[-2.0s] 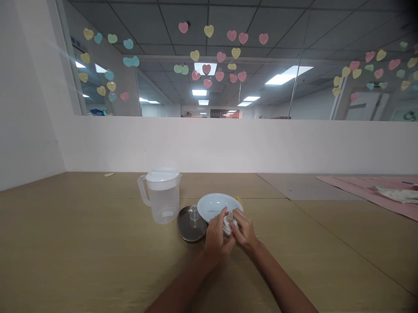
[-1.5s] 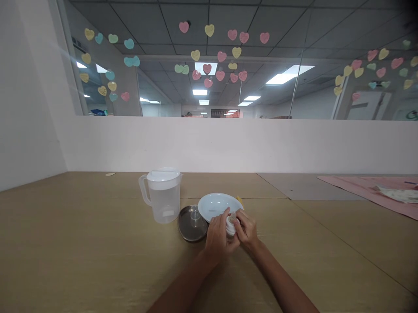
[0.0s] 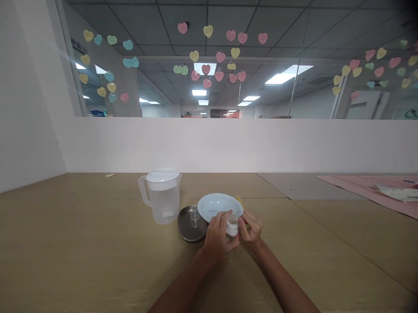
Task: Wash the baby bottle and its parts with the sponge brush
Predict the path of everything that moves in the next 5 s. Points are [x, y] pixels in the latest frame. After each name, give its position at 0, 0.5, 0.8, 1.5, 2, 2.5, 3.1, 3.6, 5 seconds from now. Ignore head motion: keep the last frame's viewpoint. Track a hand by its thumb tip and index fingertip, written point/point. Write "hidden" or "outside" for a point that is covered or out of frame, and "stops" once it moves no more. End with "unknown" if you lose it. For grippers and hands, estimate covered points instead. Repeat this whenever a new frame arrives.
clear plastic bottle cap: [194, 216] [194, 216] [194, 216] [194, 216] [194, 216] [194, 216] [194, 216] [194, 216] [194, 207]
left hand: [235, 234]/[233, 212] [235, 235]/[233, 213] [235, 234]/[233, 213] [235, 233]/[233, 216] [235, 234]/[234, 219] [236, 235]/[232, 211] [235, 237]/[229, 208] [235, 234]/[233, 212] [196, 206]/[193, 204]
right hand: [240, 219]/[242, 229] [240, 219]/[242, 229] [240, 219]/[242, 229] [239, 217]/[241, 228] [239, 218]/[239, 226] [239, 222]/[239, 229] [239, 219]/[236, 218] [239, 217]/[237, 217] [238, 217]/[235, 220]

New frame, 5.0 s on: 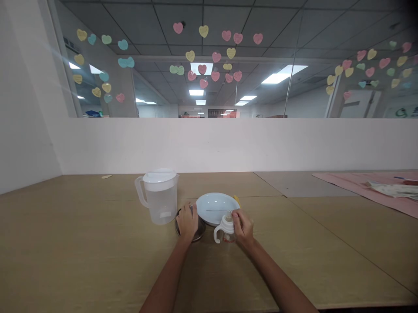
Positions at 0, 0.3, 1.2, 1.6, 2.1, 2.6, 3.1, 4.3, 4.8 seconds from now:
clear plastic bottle cap: [191, 207] [192, 207] hidden hidden hidden [186, 209] [186, 208] [186, 208] [216, 209]
left hand: [193, 206]/[191, 204] [193, 206]/[191, 203] [194, 209]/[195, 208] [194, 214]/[193, 209] [193, 214]/[187, 207] [189, 209]/[182, 204] [189, 209]/[181, 203] [189, 207]/[181, 200] [217, 216]/[212, 203]

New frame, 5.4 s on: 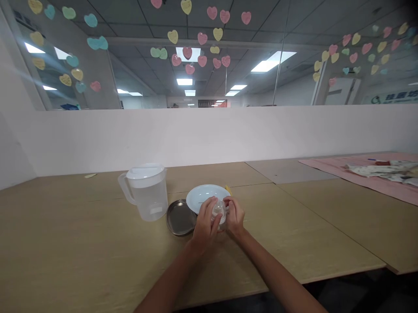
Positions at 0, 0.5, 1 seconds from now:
right hand: [231, 204]/[223, 202] [224, 210]/[220, 200] [223, 210]/[221, 199]

